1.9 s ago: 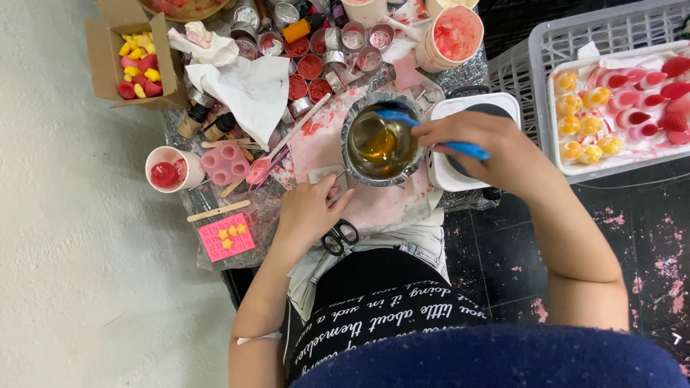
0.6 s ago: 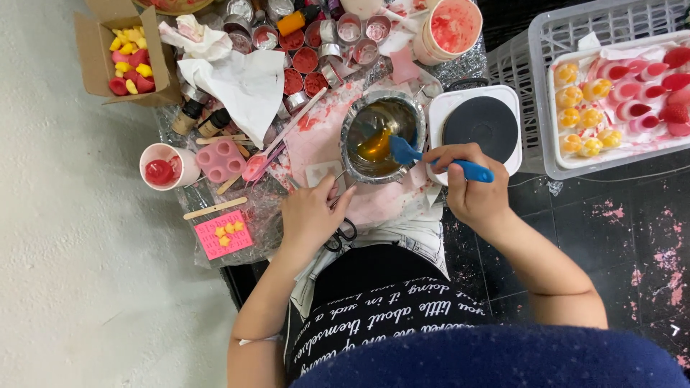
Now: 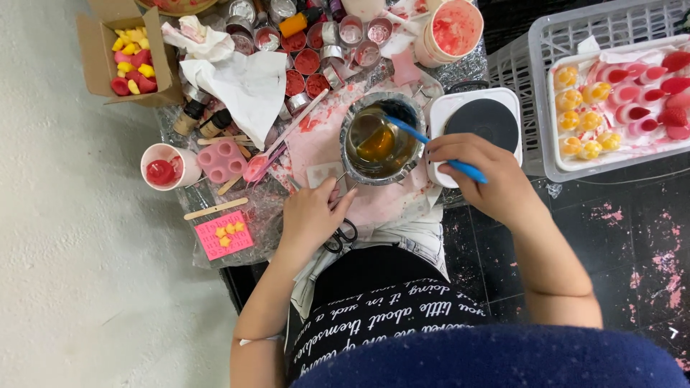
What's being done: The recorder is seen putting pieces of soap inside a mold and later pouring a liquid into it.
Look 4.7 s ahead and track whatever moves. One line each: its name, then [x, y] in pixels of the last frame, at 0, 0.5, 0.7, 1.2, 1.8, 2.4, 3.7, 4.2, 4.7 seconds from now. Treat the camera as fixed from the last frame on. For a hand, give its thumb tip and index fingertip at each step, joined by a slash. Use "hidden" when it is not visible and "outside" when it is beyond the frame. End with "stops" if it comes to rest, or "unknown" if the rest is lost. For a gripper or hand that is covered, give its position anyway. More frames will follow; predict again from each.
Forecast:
blue silicone spatula: [434, 148] [419, 141] [429, 134] [438, 138] [436, 159] [434, 132] [402, 180] [408, 146] [426, 117]
steel melting pot with wire handle: [383, 138] [384, 138] [386, 139] [385, 136] [382, 135] [382, 137] [379, 134] [374, 133] [374, 124]
left hand: [354, 193]/[333, 200] [355, 191]/[333, 196] [351, 190]/[331, 191] [352, 186]/[332, 188] [352, 189]/[329, 196] [353, 190]/[331, 196] [355, 191]/[333, 201] [351, 189]/[329, 200] [342, 174]/[317, 159]
right hand: [443, 164]/[438, 152] [422, 154]/[417, 141] [431, 159]/[427, 141] [439, 142]/[442, 131] [448, 155]/[448, 165] [441, 132]/[441, 138] [390, 205]/[402, 183] [417, 159]/[416, 153] [435, 94]/[424, 122]

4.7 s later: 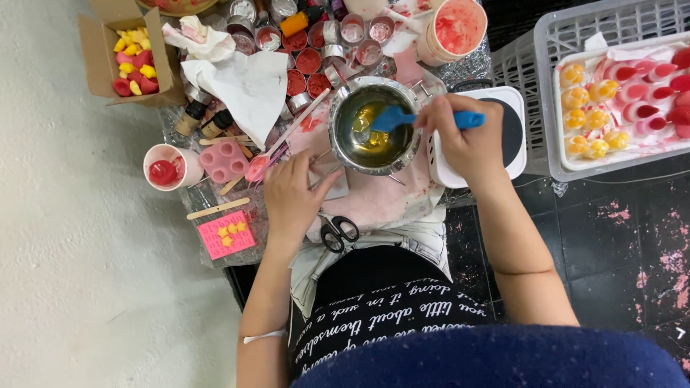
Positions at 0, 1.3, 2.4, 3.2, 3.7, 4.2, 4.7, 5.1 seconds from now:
blue silicone spatula: [427, 120] [416, 134] [430, 137] [425, 147] [424, 148] [424, 149] [424, 149] [423, 134]
steel melting pot with wire handle: [375, 126] [376, 127] [376, 127] [361, 131] [366, 132] stops
white silicone star mold: [331, 182] [331, 182] [331, 182] [331, 182] [329, 187] [339, 196] stops
left hand: [343, 176]/[318, 161] [278, 219]/[274, 219] [319, 197]/[301, 172] [288, 173]/[271, 149] [347, 198]/[326, 168] [359, 207]/[336, 176] [308, 177]/[287, 157] [320, 172]/[305, 149]
right hand: [436, 97]/[426, 124] [420, 112]/[415, 134] [441, 113]/[433, 146] [429, 133]/[428, 157] [420, 140]/[421, 150] [422, 142]/[419, 155] [419, 146]/[414, 153] [433, 131]/[427, 135]

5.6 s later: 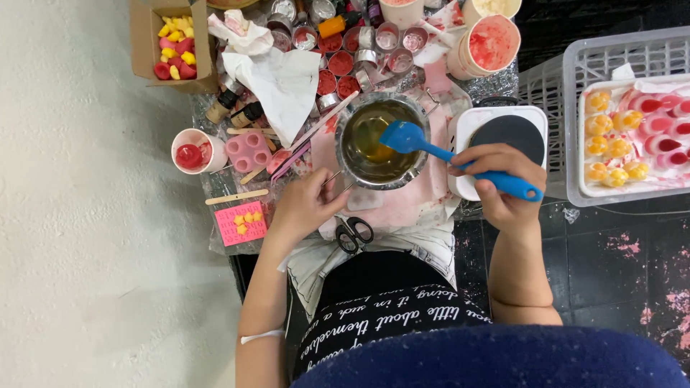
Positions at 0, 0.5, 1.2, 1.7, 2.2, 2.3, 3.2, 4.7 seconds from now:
blue silicone spatula: [458, 162] [420, 176] [395, 189] [413, 186] [416, 179] [408, 180] [412, 184] [428, 179]
steel melting pot with wire handle: [383, 140] [333, 159] [344, 156] [360, 153] [346, 161] [339, 166] [336, 173] [356, 163]
left hand: [349, 195]/[327, 192] [314, 212]/[294, 219] [330, 210]/[310, 215] [344, 207]/[324, 212] [331, 214]/[311, 219] [324, 217]/[303, 223] [316, 224]/[302, 230] [331, 214]/[315, 222]
right hand: [474, 176]/[474, 168] [442, 190]/[438, 179] [397, 208]/[403, 197] [423, 179]/[425, 183] [427, 174]/[427, 180] [420, 185]/[422, 186] [424, 195]/[422, 190] [444, 186]/[441, 181]

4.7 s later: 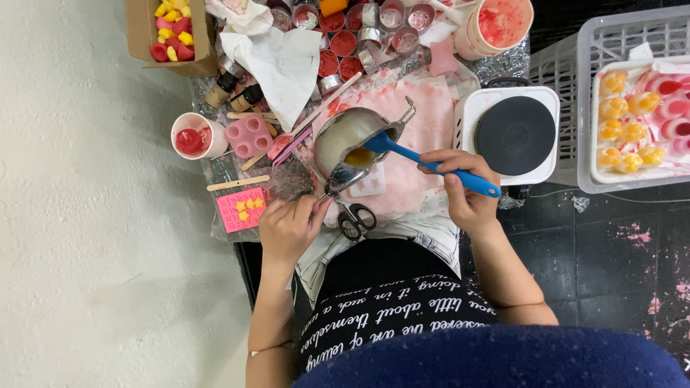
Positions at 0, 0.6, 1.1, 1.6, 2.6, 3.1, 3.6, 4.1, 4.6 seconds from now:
blue silicone spatula: [429, 164] [434, 168] [436, 168] [438, 168] [443, 175] [446, 178] [443, 177] [433, 179] [436, 179]
steel melting pot with wire handle: [354, 147] [359, 151] [359, 150] [359, 151] [362, 162] [364, 165] [362, 164] [348, 169] [348, 169]
left hand: [329, 200]/[313, 208] [331, 202]/[316, 209] [331, 203]/[316, 212] [331, 202]/[315, 210] [330, 208]/[315, 219] [332, 211]/[316, 222] [330, 210]/[316, 221] [315, 214]/[302, 224] [315, 215]/[301, 225]
right hand: [446, 171]/[443, 166] [450, 172]/[446, 167] [451, 172]/[447, 166] [451, 172]/[448, 166] [455, 177]/[450, 169] [460, 180]/[453, 172] [460, 177]/[452, 171] [443, 179]/[436, 172] [447, 178]/[439, 171]

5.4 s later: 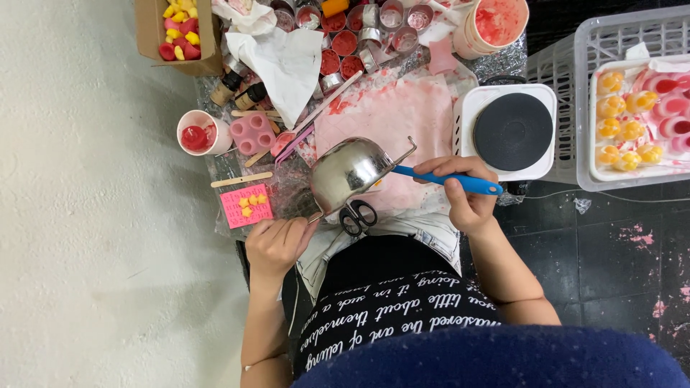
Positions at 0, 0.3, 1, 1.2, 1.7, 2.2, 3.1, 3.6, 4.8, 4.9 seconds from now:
blue silicone spatula: [437, 178] [436, 178] [414, 144] [420, 124] [451, 109] [450, 101] [421, 105] [424, 126] stops
steel melting pot with wire handle: [349, 172] [349, 171] [335, 141] [334, 118] [359, 107] [376, 108] [375, 116] stops
white silicone star mold: [376, 185] [376, 185] [376, 185] [376, 185] [376, 185] [376, 185] [365, 173] [363, 176] [369, 182] [374, 178]
left hand: [313, 216]/[302, 226] [312, 216]/[300, 226] [311, 193]/[293, 203] [311, 176]/[292, 180] [330, 163]/[307, 167] [343, 161]/[322, 147] [368, 196]/[349, 174] [369, 197]/[344, 164] [371, 204]/[346, 168] [376, 203]/[345, 159]
right hand: [447, 178]/[439, 169] [448, 177]/[440, 170] [442, 145]/[431, 137] [445, 125]/[436, 116] [477, 119]/[472, 111] [466, 109]/[465, 102] [431, 137]/[493, 94] [421, 161]/[472, 113] [397, 184]/[383, 174] [401, 179]/[385, 170]

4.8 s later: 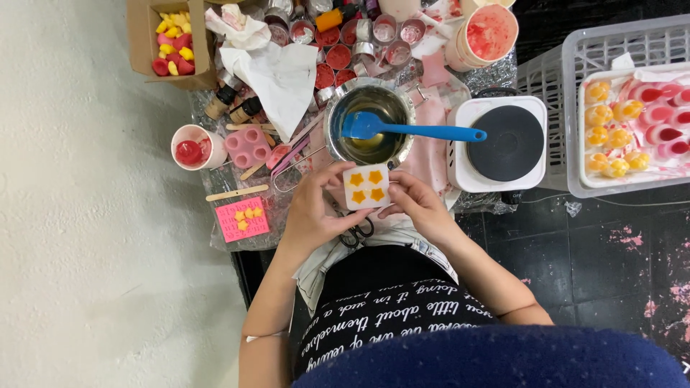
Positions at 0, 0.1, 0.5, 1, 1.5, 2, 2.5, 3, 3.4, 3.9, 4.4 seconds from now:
white silicone star mold: [367, 186] [370, 182] [378, 166] [381, 163] [372, 164] [373, 164] [378, 166] [370, 151] [359, 137] [352, 114] [372, 124]
left hand: [368, 210]/[343, 175] [373, 209]/[342, 166] [350, 178]/[348, 151] [355, 172]/[352, 144] [347, 170]/[361, 159] [340, 171]/[357, 159] [345, 165]/[361, 159] [340, 158]/[353, 150] [335, 149]/[342, 139] [337, 139]/[332, 124] [352, 145]/[353, 127]
right hand: [393, 190]/[379, 180] [396, 185]/[381, 177] [406, 170]/[392, 160] [409, 166]/[394, 156] [403, 167]/[390, 150] [402, 173]/[393, 147] [406, 158]/[390, 143] [409, 155]/[403, 129] [409, 166]/[400, 149] [411, 179]/[401, 166] [406, 180]/[399, 168]

